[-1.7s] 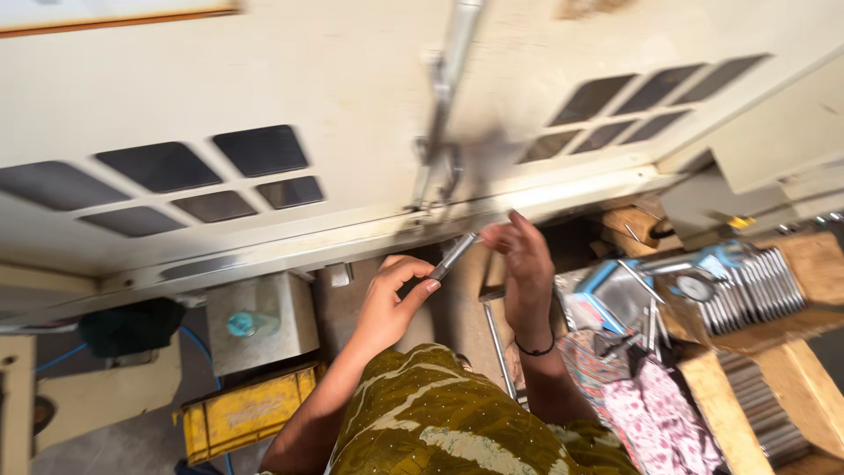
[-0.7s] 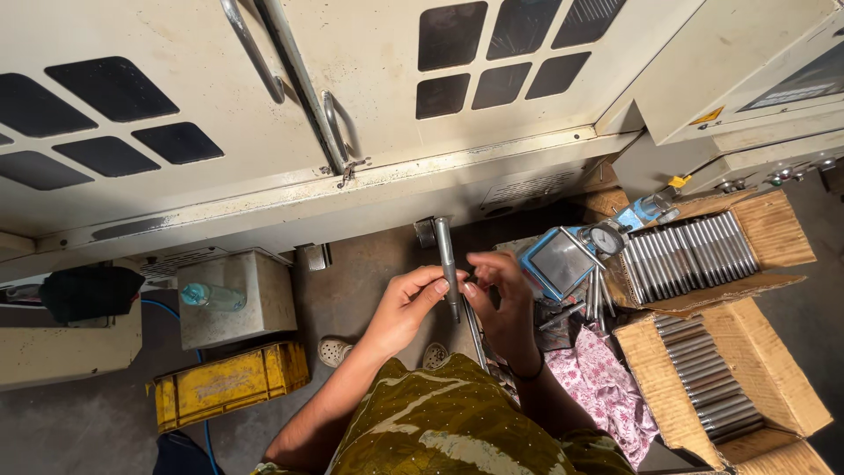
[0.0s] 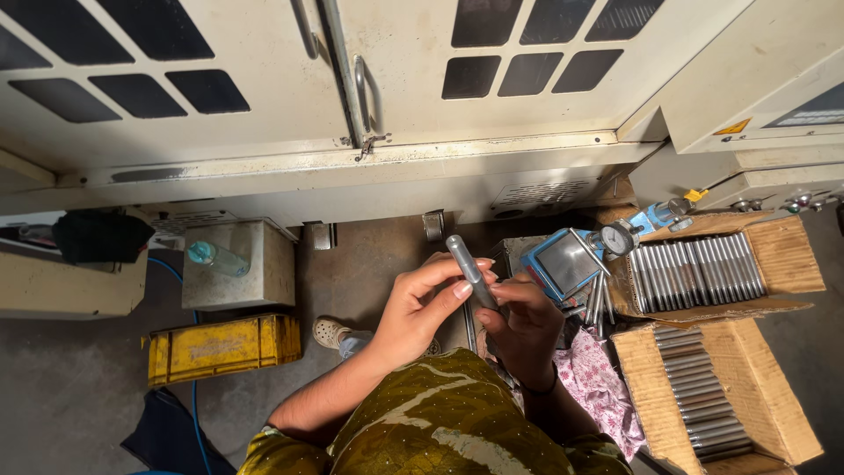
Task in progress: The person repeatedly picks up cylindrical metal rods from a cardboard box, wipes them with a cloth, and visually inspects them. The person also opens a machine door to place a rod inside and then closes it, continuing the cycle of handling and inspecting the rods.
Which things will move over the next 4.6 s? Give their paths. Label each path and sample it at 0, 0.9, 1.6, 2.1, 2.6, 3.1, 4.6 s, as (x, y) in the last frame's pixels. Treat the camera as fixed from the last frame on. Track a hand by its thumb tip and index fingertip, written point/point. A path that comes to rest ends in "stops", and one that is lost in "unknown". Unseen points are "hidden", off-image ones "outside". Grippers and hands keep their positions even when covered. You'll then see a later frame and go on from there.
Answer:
machined steel rod: (472, 274) (480, 286) (485, 293) (497, 296) (498, 305) (525, 338) hidden
left hand: (468, 287)/(484, 270) (475, 298)/(495, 279) (475, 288)/(491, 277) (487, 287)/(503, 277) (493, 290)/(497, 279) (510, 324)/(515, 303) (504, 321)/(507, 306)
right hand: (479, 316)/(496, 290) (483, 337)/(496, 306) (515, 318)/(484, 317) (525, 318)/(492, 320) (513, 324)/(486, 315) (509, 343)/(506, 332) (604, 328)/(640, 331)

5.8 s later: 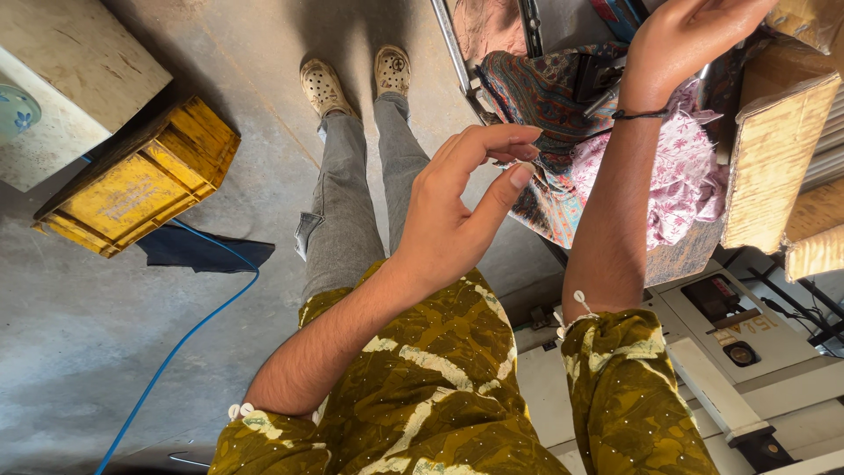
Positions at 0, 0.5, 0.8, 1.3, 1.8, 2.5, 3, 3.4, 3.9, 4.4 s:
machined steel rod: hidden hidden (746, 16) (658, 192) (624, 254) (639, 215) (628, 220) (641, 212) (601, 206) (470, 217)
dark metal snap gauge: hidden hidden hidden hidden (599, 43) (599, 43) (587, 40) (639, 89) (529, 287) (462, 341)
left hand: (524, 170)/(530, 132) (523, 169)/(525, 130) (523, 170)/(527, 132) (543, 94)/(551, 69) (540, 46)/(547, 37) (543, 30)/(563, 12) (549, 33)/(562, 9) (604, 58)/(609, 26) (499, 174)/(519, 170) (428, 223)/(457, 201)

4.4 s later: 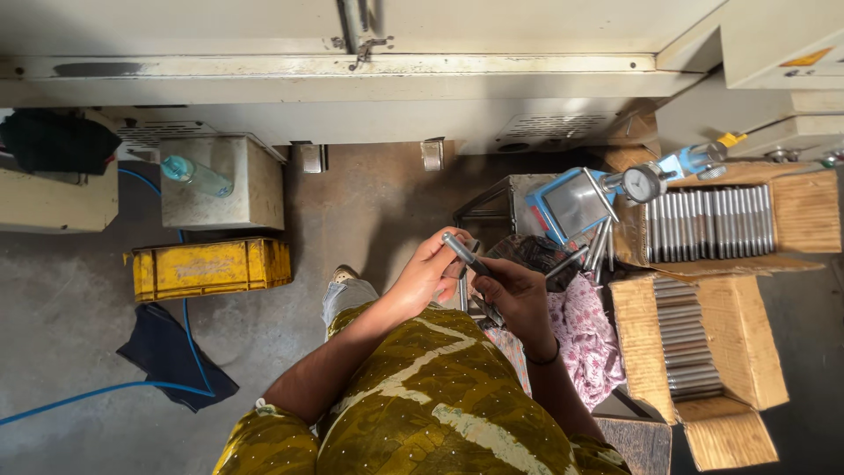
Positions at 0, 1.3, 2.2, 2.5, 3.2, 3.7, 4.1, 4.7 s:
machined steel rod: (472, 261) (454, 253) (573, 375) (568, 386) (565, 364) (533, 292) (466, 254) (471, 271)
dark metal snap gauge: (464, 260) (457, 253) (541, 277) (537, 271) hidden hidden hidden hidden
black metal snap gauge: hidden hidden hidden (527, 253) (513, 249) (493, 265) (457, 246) (470, 263)
left hand: (458, 241)/(471, 244) (455, 225)/(462, 239) (538, 277)/(546, 265) (524, 271)/(533, 263) (498, 258)/(504, 257) (490, 242)/(495, 255) (450, 222)/(458, 238) (466, 232)/(469, 252)
right hand: (481, 279)/(478, 260) (465, 263)/(455, 264) (565, 372)/(550, 385) (560, 386)/(543, 395) (557, 365)/(541, 379) (530, 298)/(533, 291) (477, 262)/(476, 250) (480, 277)/(475, 271)

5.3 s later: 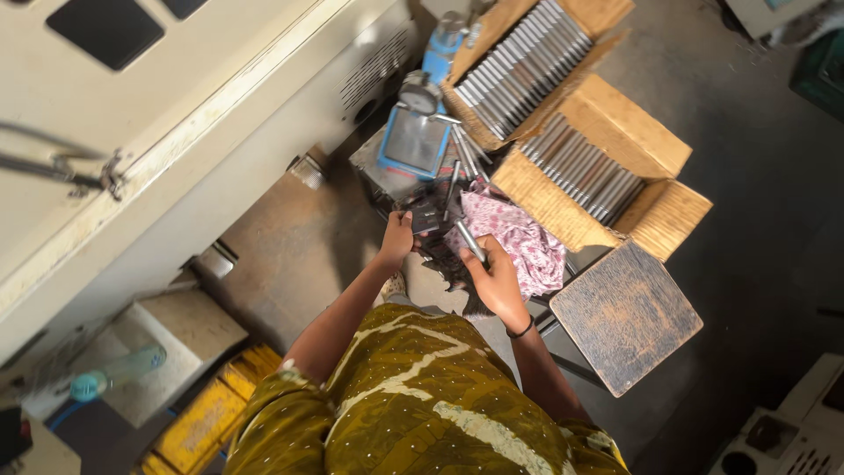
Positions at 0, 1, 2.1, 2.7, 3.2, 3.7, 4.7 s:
machined steel rod: (473, 245) (372, 239) (292, 471) (332, 444) (269, 389) (237, 313) (174, 285)
left hand: (411, 207)/(414, 213) (340, 242)/(336, 221) outside (329, 473)/outside (264, 412)/(214, 434) (235, 328)/(189, 331) (175, 312)/(129, 319)
right hand: (465, 254)/(472, 261) (394, 234)/(358, 240) (338, 445)/(316, 428) (371, 434)/(354, 421) (301, 383)/(283, 358) (264, 322)/(249, 298) (226, 285)/(210, 261)

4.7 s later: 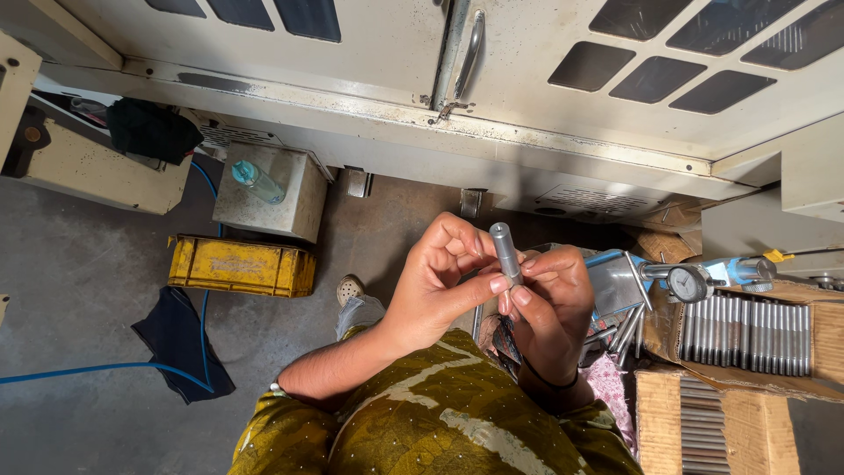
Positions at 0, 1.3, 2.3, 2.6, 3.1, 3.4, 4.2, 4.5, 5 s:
left hand: (499, 280)/(477, 255) (503, 280)/(494, 269) (503, 277)/(500, 265) (499, 274)/(498, 264) (500, 272)/(500, 258) (501, 273)/(501, 259) (507, 275)/(497, 267) (508, 275)/(497, 267) (481, 265)/(480, 257)
right hand: (522, 290)/(532, 269) (511, 284)/(541, 283) (507, 278)/(531, 278) (508, 279)/(531, 280) (508, 276)/(530, 281) (506, 274)/(528, 277) (505, 274)/(525, 278) (504, 274)/(526, 277) (507, 267)/(530, 270)

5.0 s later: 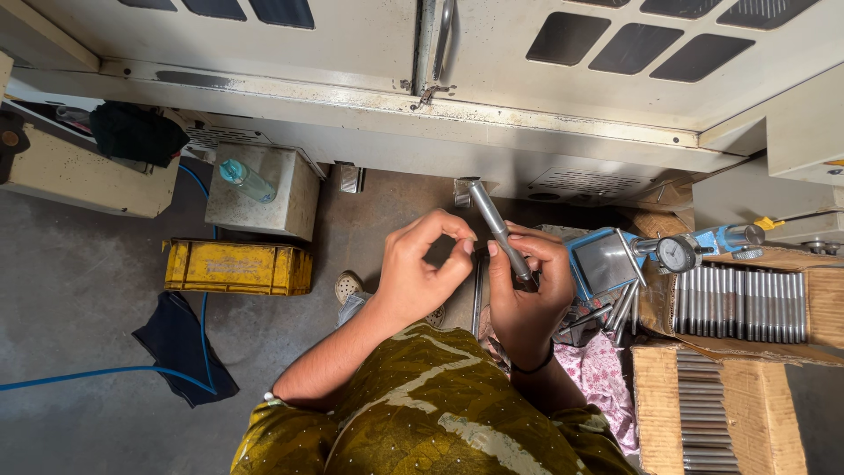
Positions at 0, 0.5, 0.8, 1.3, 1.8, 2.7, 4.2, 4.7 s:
machined steel rod: (501, 234) (497, 235) (495, 236) (492, 236) (491, 239) (492, 249) (556, 306) (706, 363)
left hand: (466, 243)/(465, 235) (485, 241)/(486, 226) (479, 241)/(479, 232) (487, 242)/(477, 237) (480, 240)/(471, 240) (435, 198)/(425, 194) (553, 305)/(565, 303) (610, 331)/(614, 331)
right hand: (493, 244)/(515, 244) (490, 244)/(510, 245) (490, 244)/(506, 245) (487, 244)/(505, 247) (487, 250)/(504, 246) (512, 251)/(496, 239) (575, 311)/(568, 302) (695, 351)/(703, 349)

